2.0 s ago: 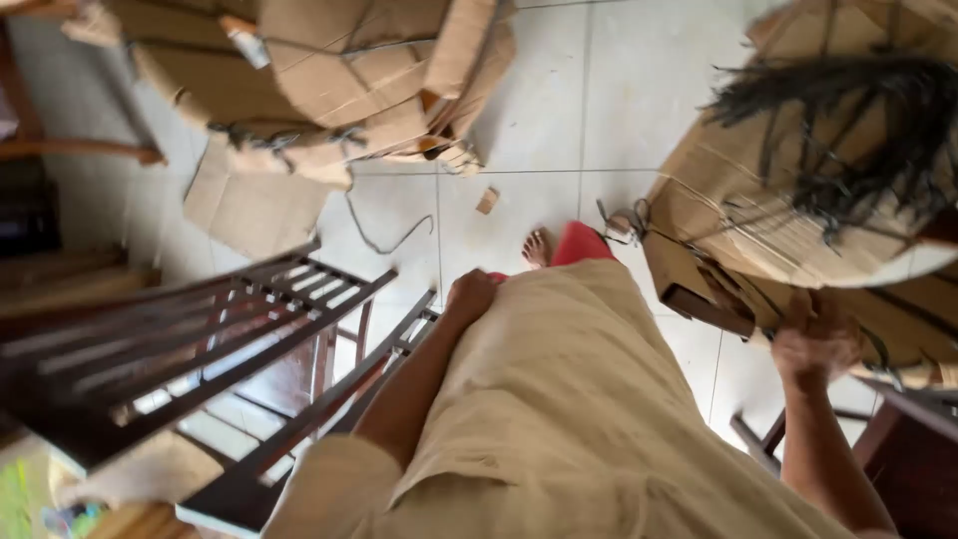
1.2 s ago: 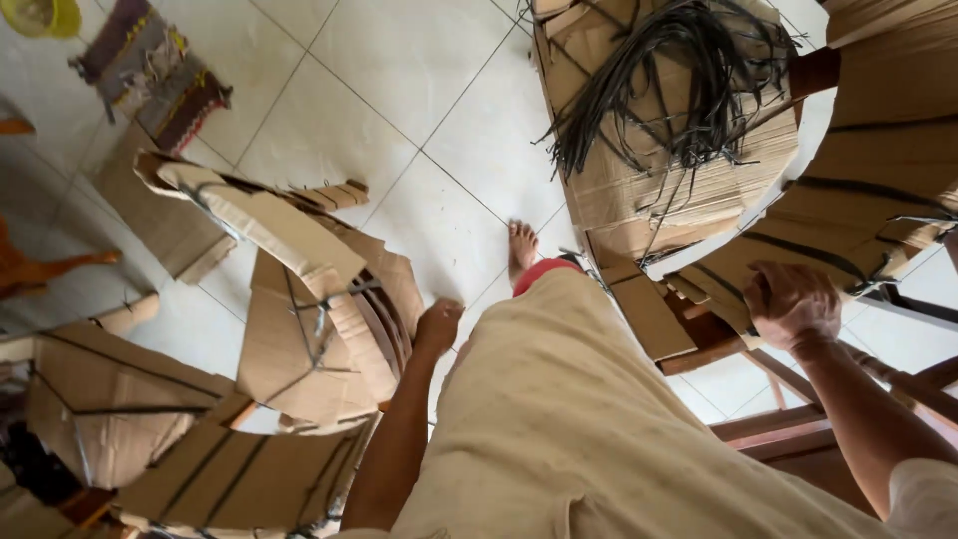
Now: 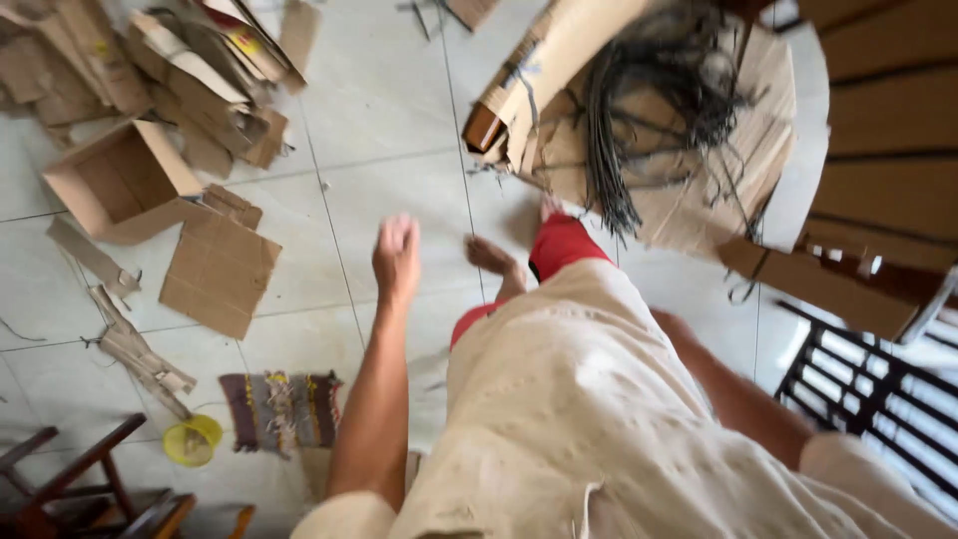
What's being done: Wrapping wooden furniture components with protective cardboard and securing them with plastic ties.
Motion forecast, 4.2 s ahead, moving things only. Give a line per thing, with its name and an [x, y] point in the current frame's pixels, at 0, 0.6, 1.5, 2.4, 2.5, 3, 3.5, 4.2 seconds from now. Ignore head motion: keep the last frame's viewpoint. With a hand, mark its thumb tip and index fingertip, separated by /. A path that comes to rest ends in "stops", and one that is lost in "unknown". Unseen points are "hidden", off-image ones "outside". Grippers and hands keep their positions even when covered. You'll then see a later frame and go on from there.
black plastic tie strip: hidden hidden hidden [643, 50] [631, 44] [648, 9] [697, 1] [606, 65]
left hand: [412, 225]/[405, 223] [553, 52]/[527, 25] [542, 48]/[524, 12] [558, 39]/outside [573, 49]/outside outside outside [581, 26]/[555, 49]
right hand: [643, 314]/[641, 308] [599, 169]/[593, 168] [575, 137]/[577, 142] [710, 37]/[709, 33] [694, 30]/[688, 22] [696, 53]/[704, 55] [735, 94]/[758, 125] [644, 88]/[633, 100]

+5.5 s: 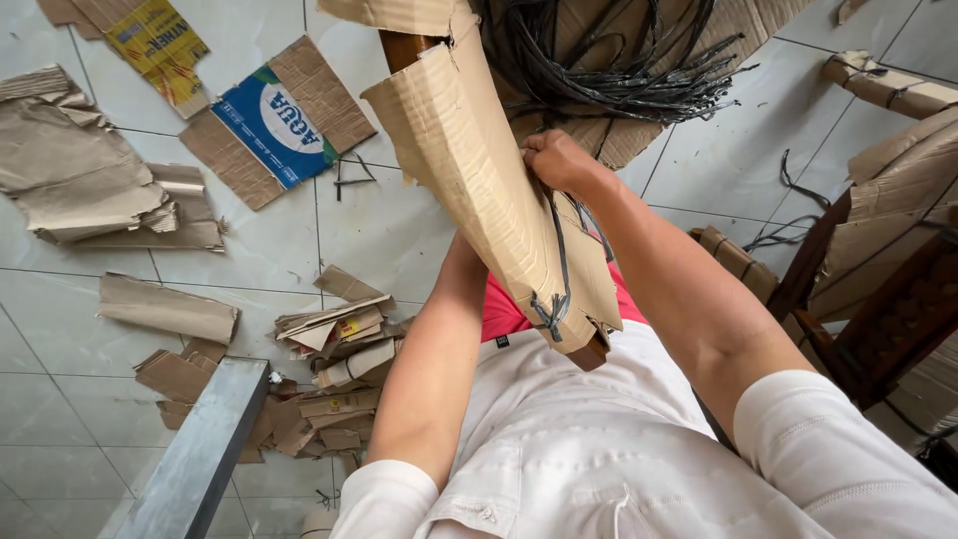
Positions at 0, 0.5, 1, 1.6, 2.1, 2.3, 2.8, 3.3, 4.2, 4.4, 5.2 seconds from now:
black plastic tie strip: [527, 154] [519, 141] [419, 243] [492, 281] [509, 253] [507, 248] [492, 253] stops
left hand: [442, 166]/[443, 153] [427, 162]/[410, 154] [341, 265]/[373, 268] [501, 265]/[513, 260] [488, 256]/[493, 258] [489, 237]/[485, 235] [487, 241]/[492, 238] [464, 244]/[457, 211] [459, 260]/[463, 253] [500, 281]/[493, 264] [498, 269]/[491, 278]
right hand: [522, 154]/[513, 160] [535, 141]/[532, 153] [602, 220]/[588, 203] [499, 294]/[488, 287] [534, 243]/[534, 238] [536, 243]/[549, 242] [494, 265]/[483, 240] [481, 257]/[498, 254] [506, 255]/[505, 253] stops

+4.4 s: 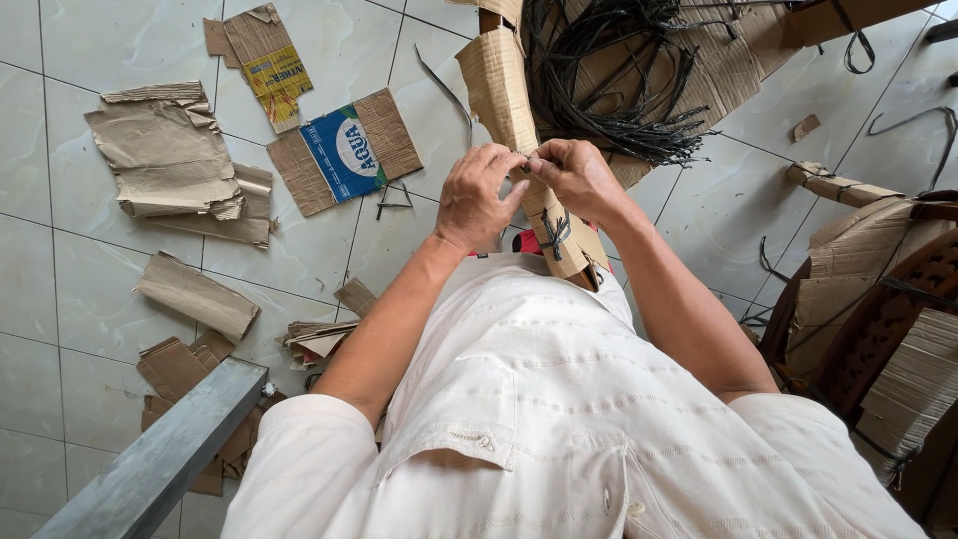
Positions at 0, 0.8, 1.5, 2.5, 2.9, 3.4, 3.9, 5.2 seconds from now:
black plastic tie strip: [524, 162] [521, 160] [523, 159] [533, 142] [528, 142] [516, 133] [521, 140] [522, 149]
left hand: [526, 181]/[524, 163] [525, 177]/[519, 185] [489, 174]/[488, 192] [536, 150]/[527, 157] [532, 150]/[523, 162] [518, 135]/[503, 123] [517, 160]/[517, 121] [518, 155]/[517, 145]
right hand: [531, 169]/[531, 173] [530, 161]/[530, 166] [558, 140]/[565, 147] [564, 99]/[545, 98] [530, 127]/[533, 143] [523, 147]/[524, 140] [535, 146]/[525, 140] [525, 144]/[520, 146]

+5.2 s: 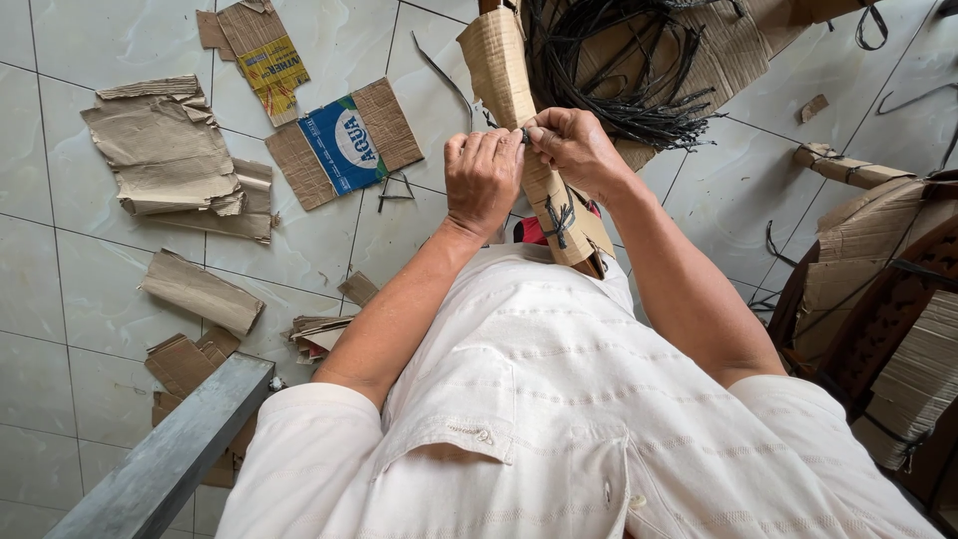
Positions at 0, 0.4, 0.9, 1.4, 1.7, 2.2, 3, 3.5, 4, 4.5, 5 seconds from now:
black plastic tie strip: hidden hidden hidden hidden hidden hidden outside [591, 64] [567, 4] [534, 33] outside
left hand: [522, 142]/[520, 132] [515, 141]/[515, 141] [485, 158]/[496, 159] [516, 96]/[482, 52] [505, 28]/outside [505, 24]/[472, 1] [536, 17]/outside [600, 23]/[615, 23] outside outside outside
right hand: [528, 131]/[523, 133] [524, 129]/[526, 134] [536, 114]/[545, 131] [552, 122]/[546, 128] [592, 158]/[582, 160] [570, 110]/[583, 93] [684, 46]/[667, 38] [613, 159]/[606, 146] [643, 135]/[630, 131] [670, 107]/[663, 103] [725, 75]/[719, 61]

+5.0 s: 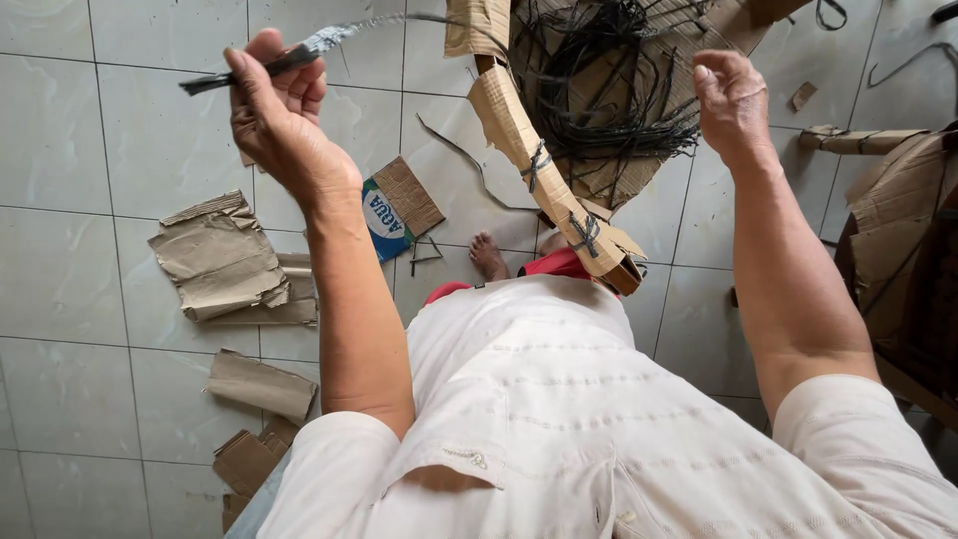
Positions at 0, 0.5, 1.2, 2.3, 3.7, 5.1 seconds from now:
black plastic tie strip: [374, 22] [535, 147] [465, 109] [610, 170] [559, 106] [552, 60]
left hand: [234, 61]/[276, 37] [519, 109]/[537, 115] [223, 147]/[260, 130] [464, 184]/[459, 214] [481, 146]/[493, 135] [349, 121]/[367, 136]
right hand: [700, 70]/[692, 61] [521, 150]/[510, 148] [669, 61]/[650, 98] [824, 115]/[808, 118] [572, 118]/[565, 123] [603, 81]/[597, 79]

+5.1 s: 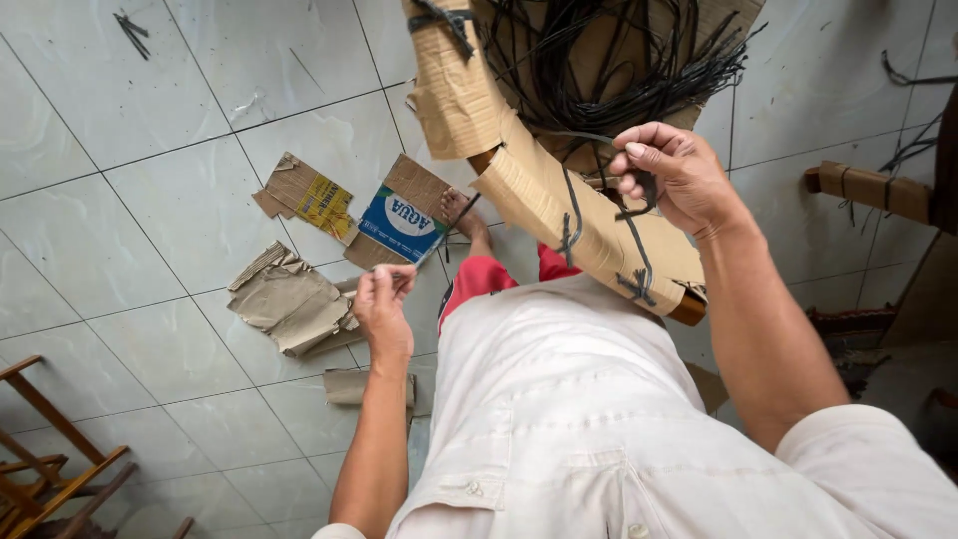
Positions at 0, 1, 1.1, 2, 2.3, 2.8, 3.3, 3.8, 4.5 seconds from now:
black plastic tie strip: [561, 135] [546, 209] [553, 211] [511, 189] [536, 206] [521, 200] [527, 201] [528, 184] [526, 190]
left hand: [376, 267]/[397, 271] [530, 228]/[539, 221] [527, 222]/[535, 220] [528, 210]/[534, 219] [523, 198]/[533, 212] [526, 200]/[536, 198] [513, 202]/[527, 196] [504, 192]/[518, 181] [501, 190]/[512, 194]
right hand: [628, 148]/[619, 140] [528, 208]/[522, 222] [532, 210]/[524, 224] [526, 213]/[509, 196] [548, 204]/[551, 200] [529, 209]/[535, 200] [539, 211]/[538, 210] [554, 181]/[545, 181] [517, 208]/[512, 178]

